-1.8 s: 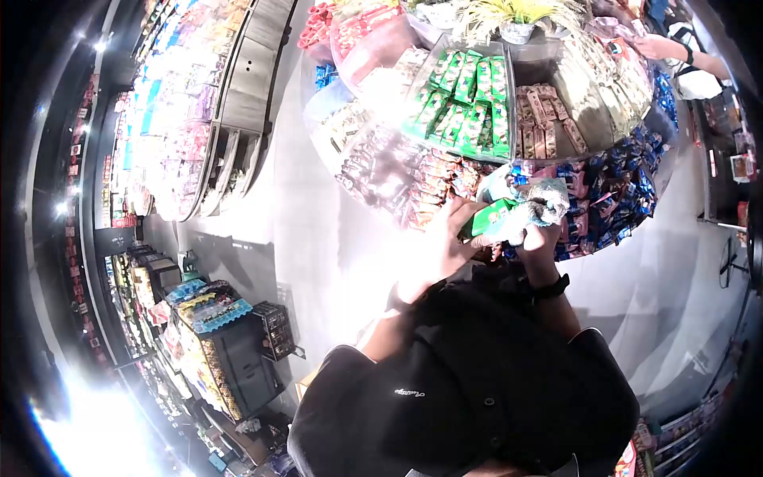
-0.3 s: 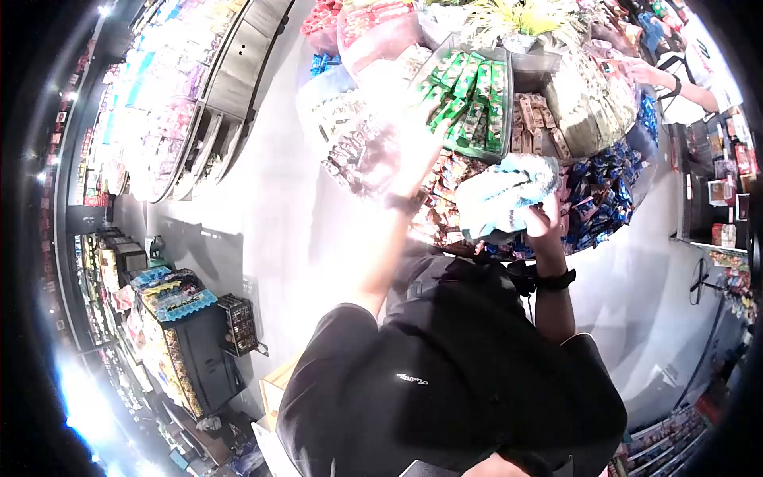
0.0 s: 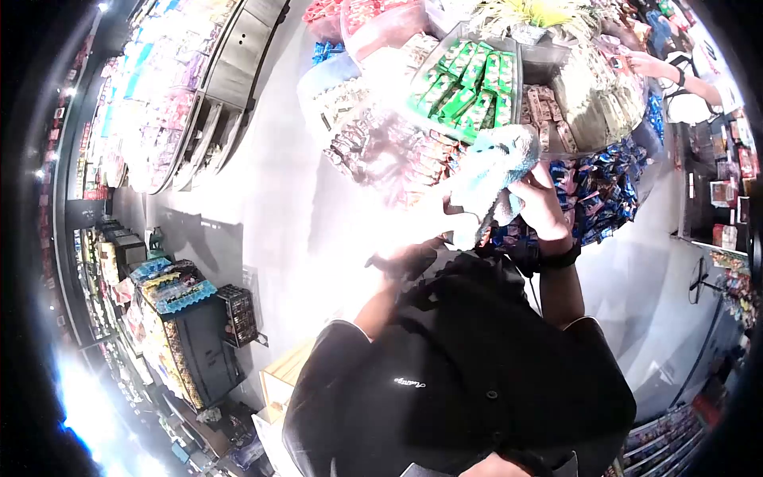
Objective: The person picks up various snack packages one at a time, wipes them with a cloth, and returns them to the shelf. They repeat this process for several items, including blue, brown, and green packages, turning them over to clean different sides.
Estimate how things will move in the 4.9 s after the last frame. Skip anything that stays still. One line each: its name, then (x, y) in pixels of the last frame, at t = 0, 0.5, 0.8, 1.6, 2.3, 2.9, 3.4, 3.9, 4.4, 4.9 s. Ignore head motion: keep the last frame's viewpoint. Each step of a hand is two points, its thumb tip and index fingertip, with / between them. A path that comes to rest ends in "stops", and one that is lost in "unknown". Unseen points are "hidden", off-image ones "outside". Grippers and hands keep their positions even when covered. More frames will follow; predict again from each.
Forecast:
blue and white striped cloth: (494, 171) (462, 176) (440, 180) (424, 181) (429, 154) (404, 175) (379, 182) (378, 184) (369, 134) (341, 156)
left hand: (475, 213)/(479, 179) (415, 199)/(415, 186) (325, 196)/(322, 187) (346, 213)/(349, 191) (379, 182)/(385, 172) (379, 218)/(368, 174) (353, 231)/(323, 187) (345, 201)/(325, 151) (303, 161)/(269, 135) (300, 153)/(253, 115)
right hand: (504, 178)/(501, 148) (481, 169)/(479, 151) (496, 161)/(492, 146) (479, 146)/(471, 128) (469, 131)/(464, 105) (425, 138)/(415, 120) (423, 198)/(412, 160) (423, 176)/(406, 168) (485, 95)/(467, 59) (433, 151)/(411, 145)

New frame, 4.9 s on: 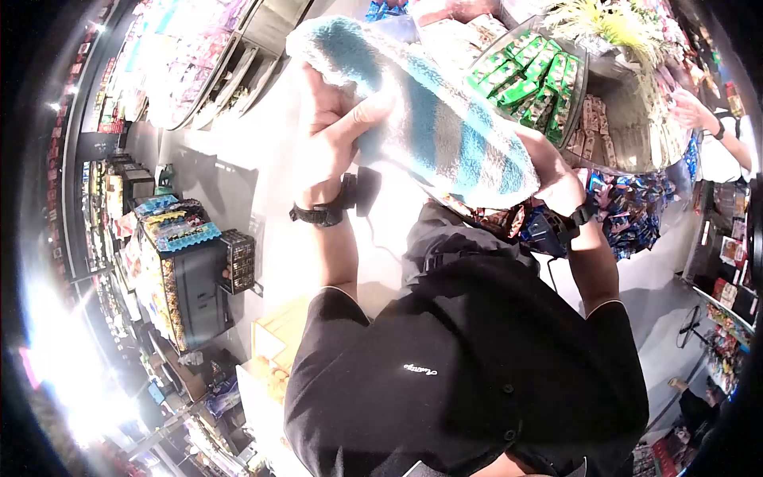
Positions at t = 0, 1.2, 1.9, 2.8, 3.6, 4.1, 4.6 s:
blue and white striped cloth: (420, 113) (451, 82) (459, 91) (365, 90) (300, 60) (284, 56) (317, 37)
left hand: (386, 98)/(336, 44) (275, 73)/(269, 68) (380, 107)/(384, 95) (315, 78)/(348, 67) (262, 60)/(269, 40) (260, 91)/(255, 81) (261, 56)/(263, 46)
right hand: (508, 133)/(481, 121) (606, 77)/(631, 24) (541, 31)/(567, 3) (438, 64)/(446, 19) (388, 79)/(375, 75) (337, 82)/(331, 78) (411, 17)/(408, 6)

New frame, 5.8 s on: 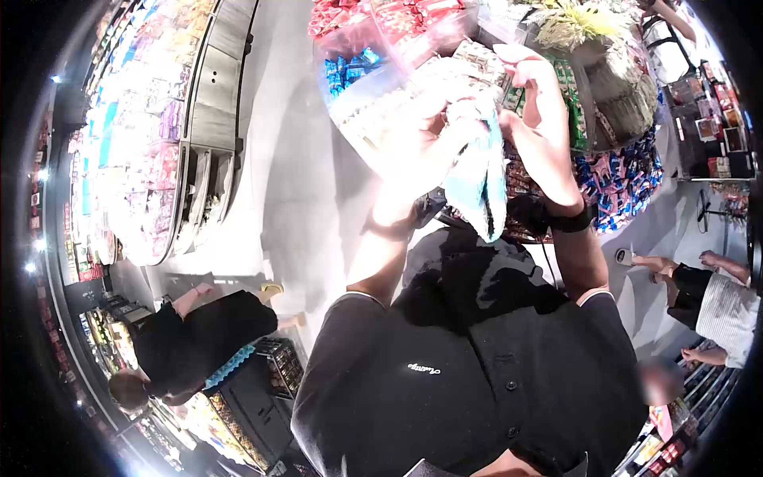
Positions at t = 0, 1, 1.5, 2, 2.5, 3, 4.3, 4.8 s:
blue and white striped cloth: (475, 161) (482, 150) (477, 154) (487, 154) (484, 132) (549, 184) (560, 196) (556, 189)
left hand: (476, 122)/(479, 96) (433, 157)/(436, 133) (486, 167)/(488, 129) (481, 174)/(491, 134) (502, 161)/(505, 145) (547, 233)/(569, 211) (493, 173)/(488, 161) (454, 166)/(446, 158)
right hand: (505, 102)/(515, 83) (507, 150)/(499, 126) (497, 158)/(490, 141) (505, 165)/(503, 148) (546, 175)/(529, 162) (558, 193)/(545, 167) (572, 185)/(549, 180) (576, 180)/(555, 172)

